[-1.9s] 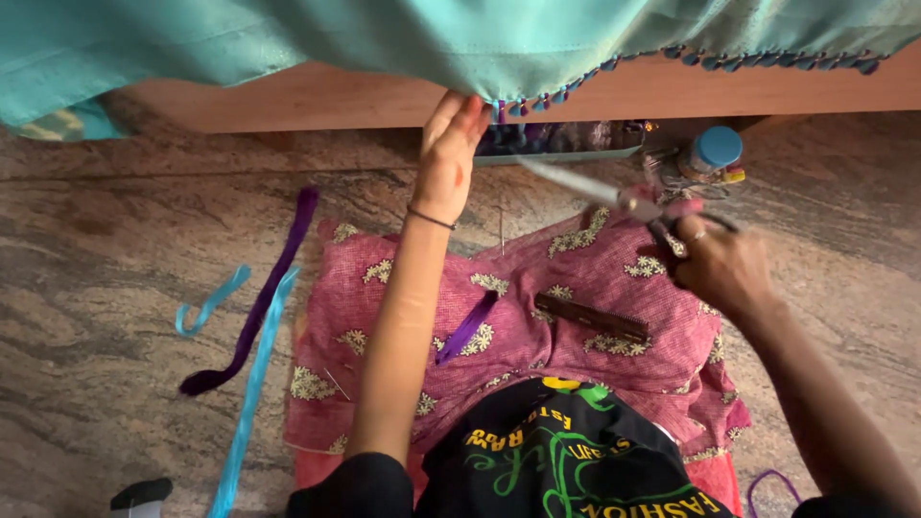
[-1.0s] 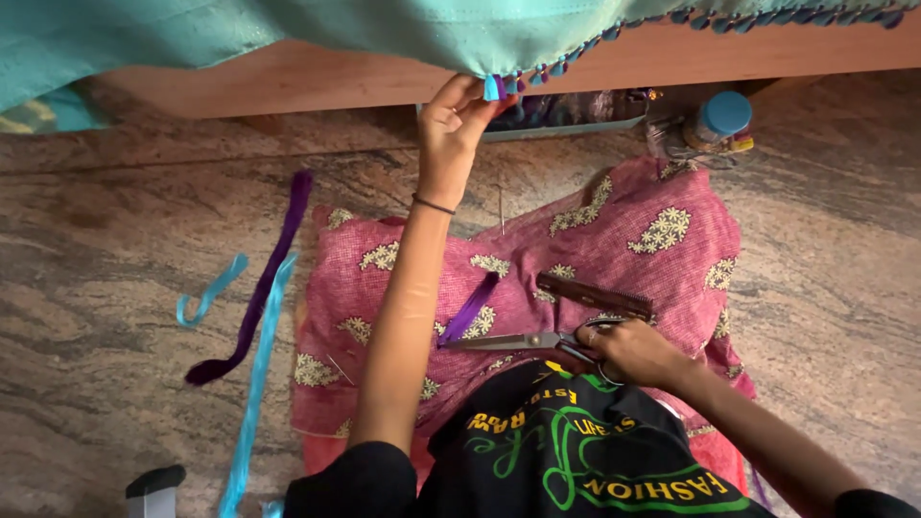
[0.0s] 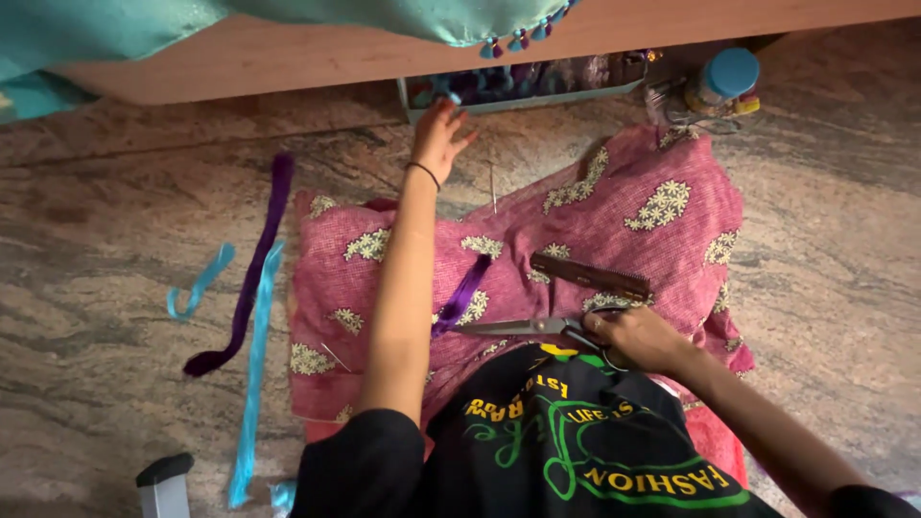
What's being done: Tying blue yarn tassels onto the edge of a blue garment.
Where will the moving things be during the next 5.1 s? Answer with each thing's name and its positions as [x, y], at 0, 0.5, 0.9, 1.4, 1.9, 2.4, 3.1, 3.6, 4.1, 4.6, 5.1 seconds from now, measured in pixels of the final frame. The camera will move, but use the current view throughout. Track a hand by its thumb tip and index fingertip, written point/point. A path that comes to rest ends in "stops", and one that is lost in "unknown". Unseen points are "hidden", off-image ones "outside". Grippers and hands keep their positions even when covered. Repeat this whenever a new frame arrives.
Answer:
turquoise garment with tassels: [475, 17] [475, 17] [478, 10] [476, 10] [477, 15] [480, 7] [490, 8] [481, 3] outside outside outside
left hand: [450, 108]/[455, 109] [454, 112]/[443, 117] [449, 39]/[478, 24] [504, 68]/[504, 39] [502, 67]/[499, 55] [499, 56]/[503, 53] [407, 60]/[499, 27] [520, 53]/[524, 45] [469, 73]/[516, 50] [545, 71]/[538, 68] [519, 56]/[512, 80]
right hand: [607, 342]/[589, 324] [613, 349]/[589, 328] [596, 334]/[577, 321] [600, 335]/[575, 320] [602, 336]/[575, 319] [600, 335]/[575, 319] [597, 336]/[574, 317] [595, 335]/[572, 318] stops

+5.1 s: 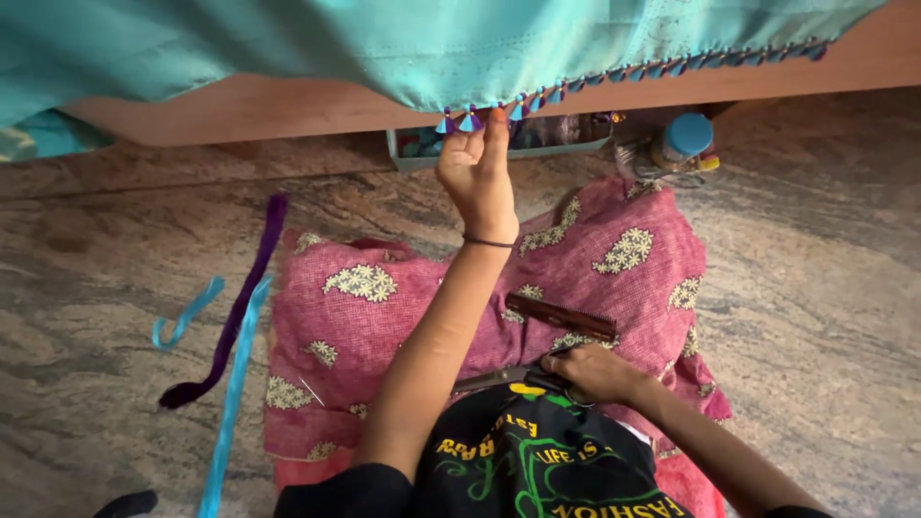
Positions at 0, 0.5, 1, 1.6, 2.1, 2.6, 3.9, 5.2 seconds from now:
brown comb: [561, 317] [561, 317] [561, 317] [561, 317] [561, 317] [561, 317] [561, 317] [461, 364]
turquoise garment with tassels: [453, 49] [456, 62] [456, 65] [451, 67] [446, 63] [451, 56] [430, 49] [430, 49]
left hand: [497, 119]/[490, 139] [508, 110]/[503, 109] [500, 119]/[504, 126] [537, 140]/[536, 120] [420, 119]/[428, 110] [448, 112]/[458, 106] [363, 236]/[370, 232] [355, 323]/[321, 306]
right hand: [569, 384]/[549, 366] [576, 382]/[549, 362] [573, 383]/[547, 363] [534, 344]/[519, 324] [451, 258]/[445, 244] [499, 109]/[483, 112] [628, 236]/[629, 225] [511, 374]/[489, 351]

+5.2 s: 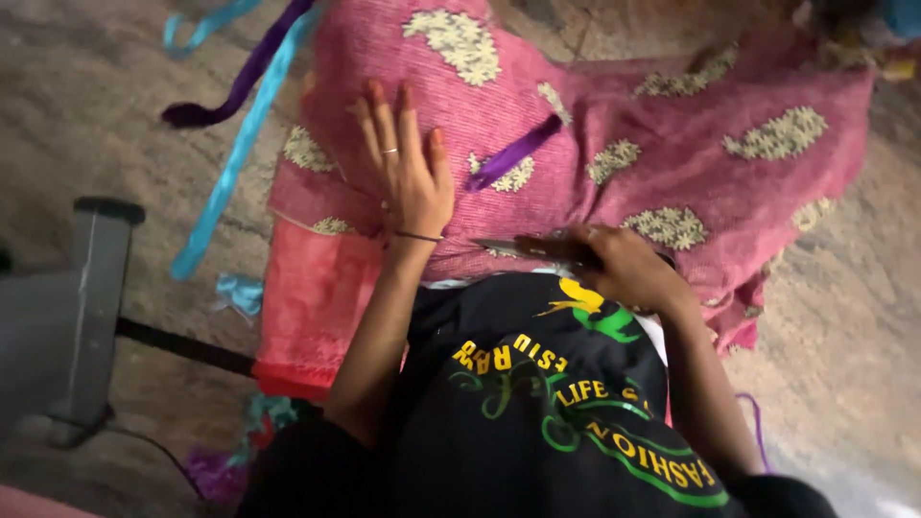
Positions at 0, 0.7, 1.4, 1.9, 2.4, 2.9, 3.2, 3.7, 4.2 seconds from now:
brown comb: [568, 252] [548, 271] [557, 309] [553, 310] [551, 312] [566, 357] [678, 359] stops
long blue yarn bundle: [245, 141] [245, 141] [245, 141] [227, 162] [230, 161] [182, 188] [353, 170] [817, 122] [786, 79]
left hand: [440, 131]/[408, 85] [466, 186]/[443, 141] [232, 198]/[161, 176] [209, 191]/[205, 186] [206, 179]/[200, 181] [105, 90]/[90, 82] outside outside [869, 29]/[801, 58]
right hand: [577, 272]/[565, 236] [583, 295]/[563, 266] [594, 345]/[559, 306] [595, 349]/[554, 309] [589, 348]/[546, 301] [629, 405]/[610, 368] [737, 254]/[736, 225] outside [914, 51]/[893, 102]

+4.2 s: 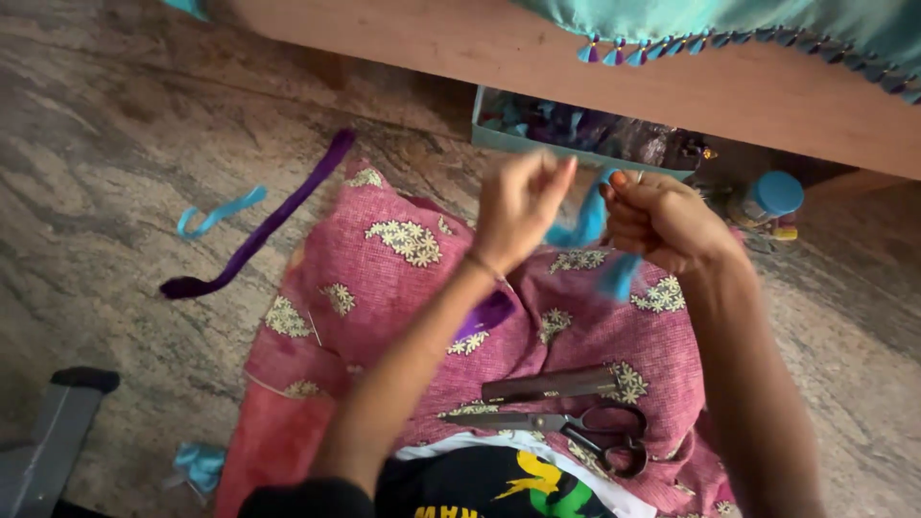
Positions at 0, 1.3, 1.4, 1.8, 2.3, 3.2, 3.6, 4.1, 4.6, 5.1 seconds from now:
long blue yarn bundle: [602, 201] [526, 72] [536, 68] [593, 106] [572, 91] [571, 79] [560, 80] [519, 81] [520, 80] [511, 78]
left hand: [576, 167]/[566, 186] [567, 40]/[621, 36] [592, 51]/[628, 45] [653, 110]/[664, 41] [635, 66]/[680, 40] [615, 42]/[650, 55] [608, 48]/[640, 72] [542, 37]/[601, 59] [561, 34]/[617, 51] [555, 33]/[601, 61]
right hand: [618, 174]/[620, 200] [604, 286]/[599, 266] [634, 235]/[623, 220] [607, 158]/[609, 136] [598, 170]/[610, 161] [631, 138]/[613, 139] [600, 141]/[598, 134] [593, 161]/[581, 161] [585, 172]/[579, 164] [580, 167]/[566, 167]

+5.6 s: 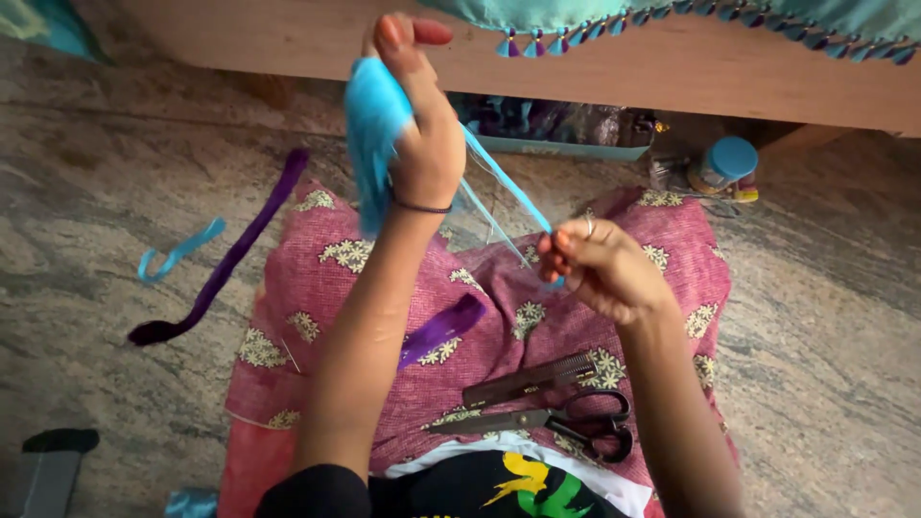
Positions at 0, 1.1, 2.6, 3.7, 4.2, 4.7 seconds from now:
long blue yarn bundle: [380, 115] [470, 161] [476, 135] [483, 42] [475, 53] [474, 56]
left hand: [389, 35]/[427, 34] [524, 91]/[536, 102] [520, 66]/[551, 88] [538, 2]/[583, 27] [530, 6]/[574, 35] [527, 2]/[576, 44]
right hand: [564, 234]/[553, 241] [557, 195]/[552, 162] [555, 186]/[550, 152] [558, 123]/[566, 112] [538, 109]/[539, 94] [559, 95]/[556, 80]

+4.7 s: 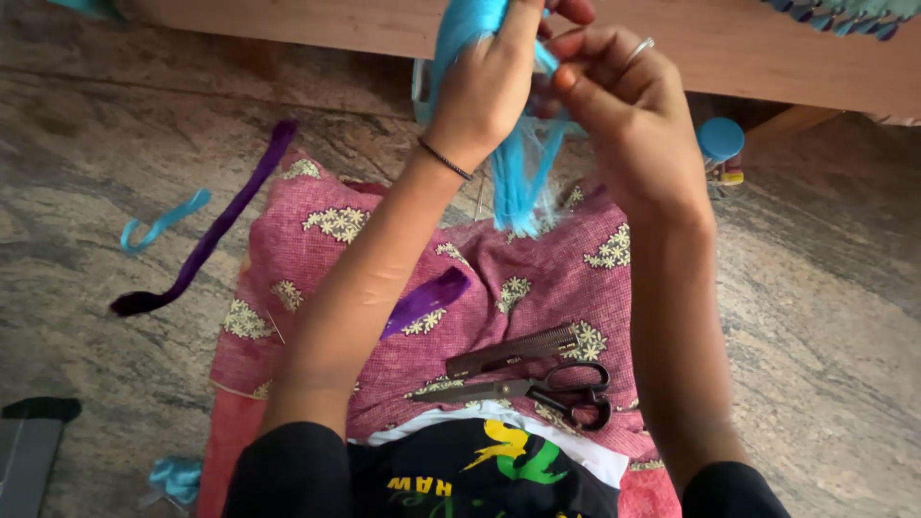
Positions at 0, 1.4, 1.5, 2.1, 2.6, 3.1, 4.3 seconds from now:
long blue yarn bundle: [475, 32] [425, 71] [422, 74] [452, 98] [435, 115] [364, 113] [434, 160]
left hand: outside/[577, 24] [491, 39]/[477, 0] [480, 16]/[483, 34] [515, 3]/[537, 39] [472, 37]/[505, 60] [366, 30]/[416, 60] [455, 96]/[491, 117]
right hand: [560, 74]/[557, 58] [558, 204]/[552, 203] [564, 214]/[559, 216] [600, 232]/[595, 224] [536, 198]/[521, 199] [630, 248]/[623, 247] [553, 227]/[538, 231]

